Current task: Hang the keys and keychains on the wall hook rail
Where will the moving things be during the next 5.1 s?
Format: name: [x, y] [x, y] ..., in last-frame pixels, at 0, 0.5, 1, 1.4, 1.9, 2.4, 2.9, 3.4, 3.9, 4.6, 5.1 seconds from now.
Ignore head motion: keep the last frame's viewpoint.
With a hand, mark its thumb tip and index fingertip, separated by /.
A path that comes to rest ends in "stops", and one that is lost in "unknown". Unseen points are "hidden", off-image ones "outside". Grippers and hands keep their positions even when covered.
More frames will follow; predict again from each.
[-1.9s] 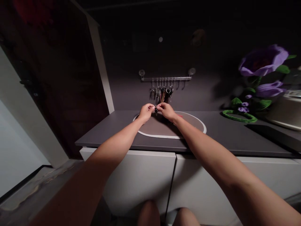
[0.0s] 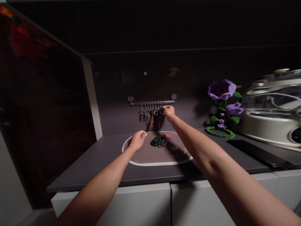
large key bunch with green-black fob: [159, 141] [159, 141] [159, 141] [159, 141] [159, 141] [160, 141] [160, 140] [158, 136] [158, 133] [161, 134] [166, 135]
left hand: [146, 134]/[147, 137] [146, 134]/[147, 137] [147, 135]/[147, 137] [148, 137]/[149, 135] [154, 138]/[153, 135] [160, 139]/[157, 142] [158, 138]/[157, 135] [157, 131]/[156, 128] [157, 127]/[155, 125] [160, 130]/[158, 127] [165, 135]/[164, 129]
right hand: [163, 107]/[162, 107] [163, 108]/[162, 110] [163, 112]/[163, 112] [164, 118]/[165, 118] [164, 132]/[163, 133] [165, 133]/[163, 133] [165, 132]/[163, 132] [164, 131]/[162, 130] [164, 128]/[163, 126] [166, 125]/[165, 126] [168, 123]/[168, 125]

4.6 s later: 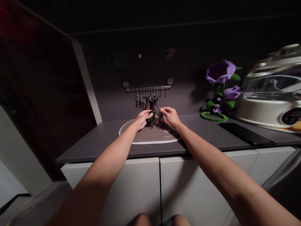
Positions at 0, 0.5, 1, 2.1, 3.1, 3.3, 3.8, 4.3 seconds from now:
large key bunch with green-black fob: [155, 118] [160, 118] [164, 111] [163, 102] stops
left hand: [154, 113]/[153, 111] [159, 118]/[158, 114] [155, 114]/[155, 116] [154, 115]/[154, 119] [155, 116]/[155, 119] [155, 118]/[155, 120] [154, 120]/[155, 119] [154, 121]/[155, 120]
right hand: [160, 109]/[159, 110] [162, 107]/[162, 110] [165, 99]/[165, 103] [165, 91]/[164, 92] [167, 97]/[166, 95] [166, 102]/[164, 101] [160, 119]/[160, 119] [159, 120]/[158, 121]

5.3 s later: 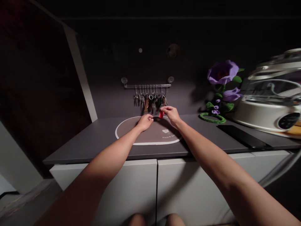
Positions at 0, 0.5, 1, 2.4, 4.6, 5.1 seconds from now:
large key bunch with green-black fob: [161, 102] [161, 102] [161, 102] [161, 102] [156, 94] [154, 89]
key with red tag: [161, 114] [169, 105] hidden [170, 96] [167, 91] [164, 86]
black car key with silver ring: [151, 102] [151, 102] [151, 102] [151, 102] [150, 95] [149, 91]
left hand: [153, 120]/[153, 118] [153, 120]/[154, 119] [154, 120]/[155, 120] [155, 117]/[146, 99] unknown
right hand: [160, 108]/[161, 109] [169, 97]/[170, 99] unknown

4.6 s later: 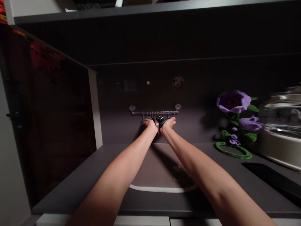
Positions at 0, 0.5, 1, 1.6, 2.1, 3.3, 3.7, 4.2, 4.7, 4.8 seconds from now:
large key bunch with green-black fob: [162, 122] [160, 118] [156, 153] [156, 164] stops
key with red tag: [174, 119] [171, 115] [164, 149] [166, 163] stops
small silver key set: hidden hidden [141, 150] [134, 154] stops
small silver key set: hidden hidden [142, 152] [136, 157] stops
keys with pink fob: hidden hidden [144, 155] [140, 164] stops
black car key with silver ring: [157, 122] [155, 119] [151, 157] stops
right hand: [174, 118]/[171, 118] [168, 113]/[166, 114] [162, 140]/[162, 141] [173, 149]/[176, 150] [160, 149]/[161, 157] [143, 136]/[144, 143] [137, 144]/[137, 143] [138, 150]/[135, 149] stops

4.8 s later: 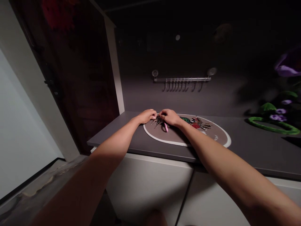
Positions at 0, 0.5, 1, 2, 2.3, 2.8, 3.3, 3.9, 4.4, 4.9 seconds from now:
small silver key set: [154, 121] [155, 117] [157, 113] [166, 92] [165, 92] stops
left hand: [155, 118]/[155, 119] [157, 110]/[157, 111] [159, 105]/[157, 108] [159, 112]/[159, 117] [159, 113]/[159, 117] [160, 112]/[159, 117] [159, 113]/[159, 116] [161, 114]/[160, 115] [161, 117]/[160, 117] [161, 117]/[159, 118]
right hand: [162, 116]/[159, 117] [160, 115]/[158, 115] [159, 109]/[159, 111] [168, 87]/[168, 87] [167, 86]/[167, 87] [166, 90]/[166, 91] [166, 95]/[166, 93] [169, 98]/[169, 94] [164, 114]/[162, 114] [163, 115]/[161, 116]

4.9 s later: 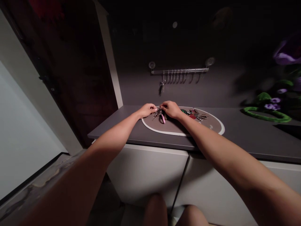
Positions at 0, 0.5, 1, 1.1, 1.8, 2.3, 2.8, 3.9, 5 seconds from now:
small silver key set: [157, 114] [157, 110] [157, 105] [157, 106] [158, 106] [164, 101] [170, 86] stops
left hand: [159, 110]/[157, 111] [157, 105]/[157, 106] [157, 101]/[155, 102] [156, 101]/[155, 102] [158, 101]/[157, 102] [159, 105]/[159, 109] [159, 107]/[160, 112] [159, 106]/[159, 111] [163, 106]/[159, 112]
right hand: [161, 107]/[159, 108] [160, 107]/[159, 108] [160, 104]/[158, 103] [159, 104]/[158, 103] [160, 102]/[160, 103] [165, 98]/[166, 99] [170, 81]/[172, 83] [168, 85]/[169, 83] [169, 104]/[167, 102]

